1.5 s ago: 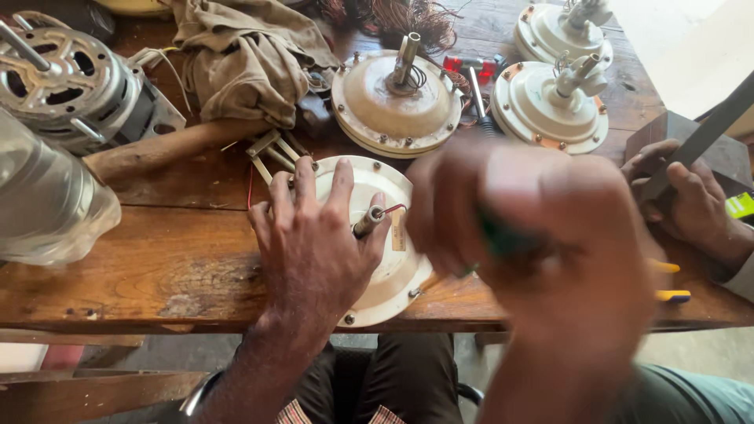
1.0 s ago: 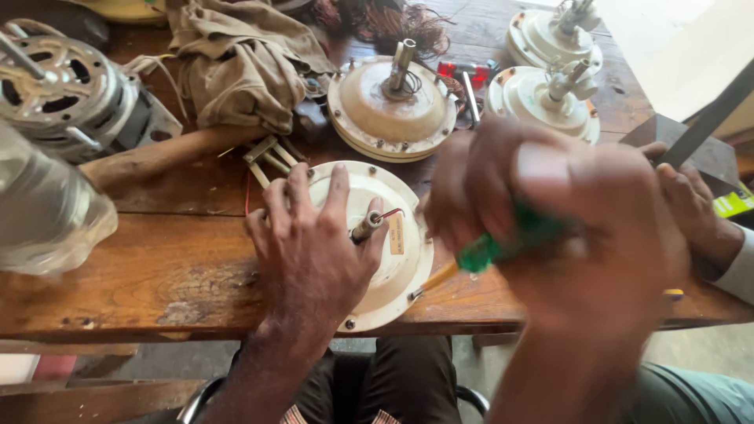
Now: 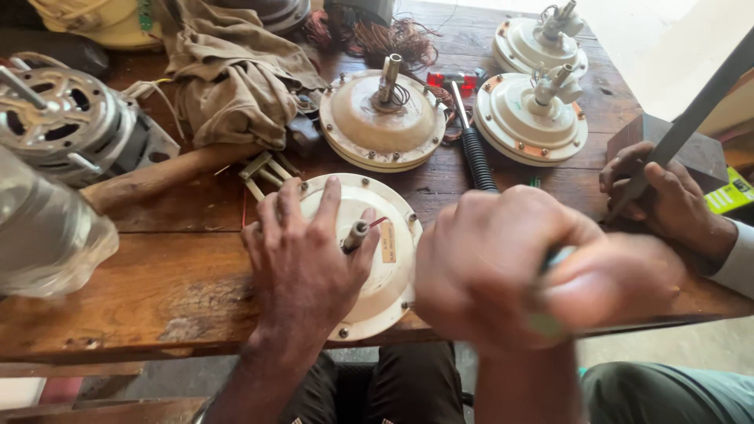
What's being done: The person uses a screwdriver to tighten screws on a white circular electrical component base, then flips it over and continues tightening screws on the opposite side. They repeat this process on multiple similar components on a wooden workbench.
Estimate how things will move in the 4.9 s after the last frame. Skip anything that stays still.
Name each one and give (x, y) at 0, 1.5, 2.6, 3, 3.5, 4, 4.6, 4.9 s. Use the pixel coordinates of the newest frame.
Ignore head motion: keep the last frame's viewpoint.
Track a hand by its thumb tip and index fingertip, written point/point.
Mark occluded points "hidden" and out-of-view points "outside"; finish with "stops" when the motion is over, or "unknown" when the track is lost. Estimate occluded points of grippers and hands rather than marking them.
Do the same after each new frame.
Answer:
large green-handled yellow screwdriver: (544, 269) (441, 286) (589, 341) (603, 320) (556, 307) (541, 312) (496, 286) (466, 273)
left hand: (375, 224)/(329, 181) (373, 225)/(326, 183) (352, 225)/(358, 209) (377, 239)/(344, 204) (422, 319)/(362, 203) (425, 300)/(367, 219) (421, 299)/(368, 225) (388, 243)/(355, 187)
right hand: (557, 237)/(531, 300) (605, 210)/(567, 300) outside/(713, 366) outside/(674, 328) outside/(632, 292) (648, 296)/(601, 299) (664, 238)/(585, 259) (646, 172)/(586, 222)

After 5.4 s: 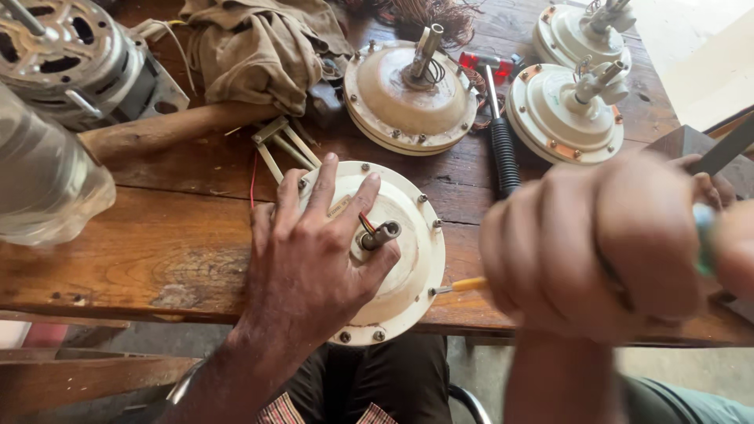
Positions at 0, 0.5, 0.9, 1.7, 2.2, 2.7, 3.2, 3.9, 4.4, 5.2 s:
large green-handled yellow screwdriver: (485, 283) (489, 283) (489, 297) (535, 263) (533, 266) (535, 263) (540, 279) (542, 275) (543, 272) (516, 278)
right hand: (730, 221)/(642, 262) (727, 224)/(636, 274) outside/(649, 327) (703, 176)/(597, 247) (625, 157)/(558, 235) (693, 188)/(593, 259) (679, 220)/(593, 281) unknown

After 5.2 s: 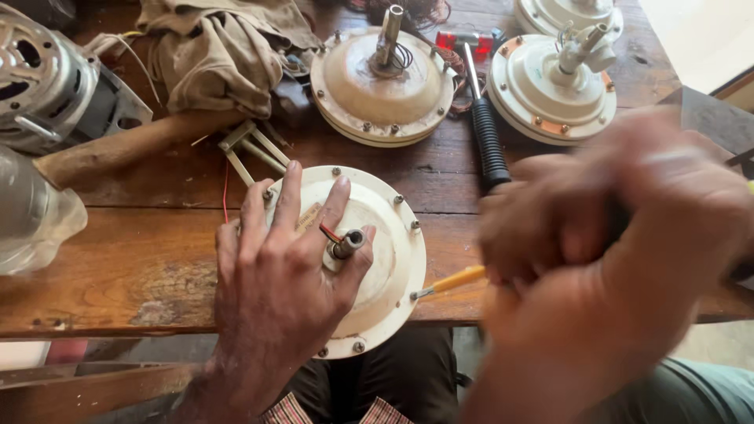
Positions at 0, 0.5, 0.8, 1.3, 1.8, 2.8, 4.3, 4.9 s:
white round fan motor housing: (332, 261) (334, 262) (333, 263) (333, 266) (334, 267) (332, 271) (380, 285) (343, 240)
large green-handled yellow screwdriver: (485, 272) (552, 283) (484, 264) (506, 269) (505, 281) (478, 289) (484, 205) (484, 205)
left hand: (367, 240)/(343, 182) (367, 244)/(337, 189) (370, 232)/(342, 176) (372, 241)/(342, 184) (374, 242)/(344, 180) (374, 255)/(341, 199) (303, 216)/(332, 207) (338, 242)/(311, 181)
right hand: (658, 199)/(576, 244) (634, 182)/(536, 270) (610, 145)/(518, 231) (708, 160)/(578, 211) (748, 199)/(601, 247) (667, 142)/(623, 273) (429, 305)/(458, 185) (421, 214)/(437, 155)

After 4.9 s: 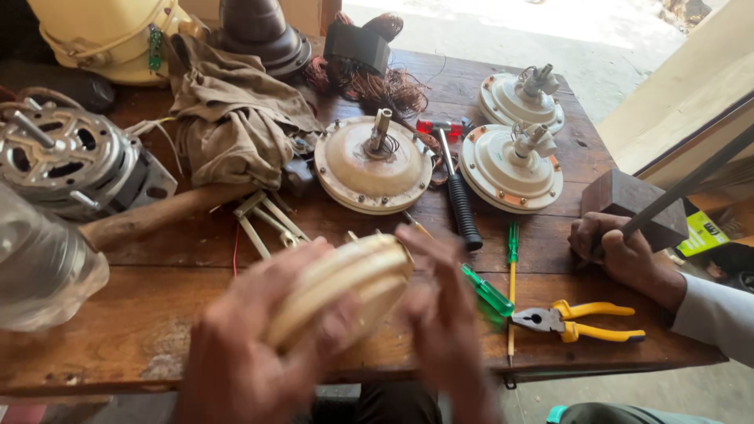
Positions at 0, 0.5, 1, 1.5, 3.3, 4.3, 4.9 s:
white round fan motor housing: (342, 300) (303, 268) (297, 268) (294, 267) (340, 313) stops
red-headed mallet with black grip: (452, 175) (459, 161) (418, 359) (399, 362) hidden (507, 299) (490, 253)
left hand: (340, 304)/(316, 250) (297, 210)/(290, 209) (307, 233)/(273, 220) (304, 235)/(274, 228) (384, 303)/(340, 279) (375, 319)/(343, 252) (377, 300)/(349, 280)
right hand: (406, 278)/(418, 227) (450, 172)/(447, 182) (383, 409)/(395, 386) (371, 407)/(379, 391) unknown

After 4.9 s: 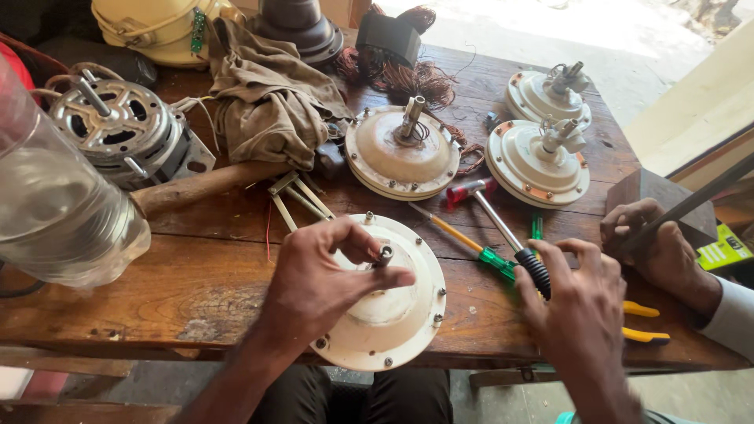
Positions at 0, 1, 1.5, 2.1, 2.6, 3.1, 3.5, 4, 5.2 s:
white round fan motor housing: (370, 292) (385, 389) (350, 387) (328, 374) (342, 325) (353, 285) (357, 292) stops
large green-handled yellow screwdriver: (484, 252) (484, 252) (484, 252) (484, 252) (484, 252) (484, 252) (484, 252) (488, 263) (571, 337)
left hand: (407, 280)/(379, 261) (311, 317)/(250, 388) (344, 321)/(308, 374) (377, 310)/(354, 340) (370, 281)/(351, 301) (409, 280)/(389, 295) (372, 281)/(357, 241) (382, 269)/(369, 265) (443, 324)/(434, 252)
right hand: (514, 275)/(533, 246) (692, 219)/(642, 211) (677, 229)/(637, 215) (664, 232)/(650, 202) (515, 213)/(524, 187) (492, 261)/(495, 230) (485, 259)/(483, 215) (492, 273)/(490, 247) (652, 230)/(639, 231)

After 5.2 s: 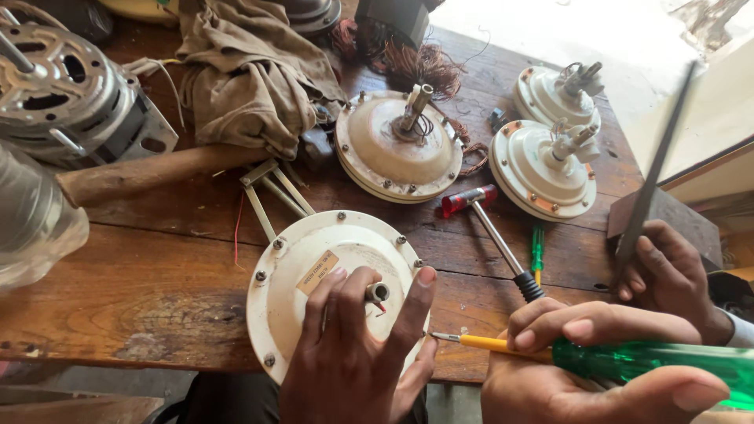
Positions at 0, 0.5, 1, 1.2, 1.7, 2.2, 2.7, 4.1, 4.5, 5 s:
large green-handled yellow screwdriver: (556, 352) (546, 340) (545, 332) (540, 329) (513, 329) (519, 293) (525, 329) (558, 369) (589, 400) outside
left hand: (431, 346)/(431, 272) (421, 352)/(423, 280) (421, 352)/(420, 281) (421, 337)/(387, 241) (380, 299)/(376, 237) (370, 298)/(380, 237) (366, 298)/(374, 238) (386, 288)/(387, 245) (352, 303)/(368, 288) (406, 333)/(360, 255)
right hand: (650, 249)/(636, 248) (621, 385)/(571, 345) (632, 348)/(655, 320) (678, 320)/(646, 292) (723, 335)/(631, 358) (698, 274)/(600, 335) (695, 333)/(609, 360) outside/(679, 373) outside/(721, 415) outside

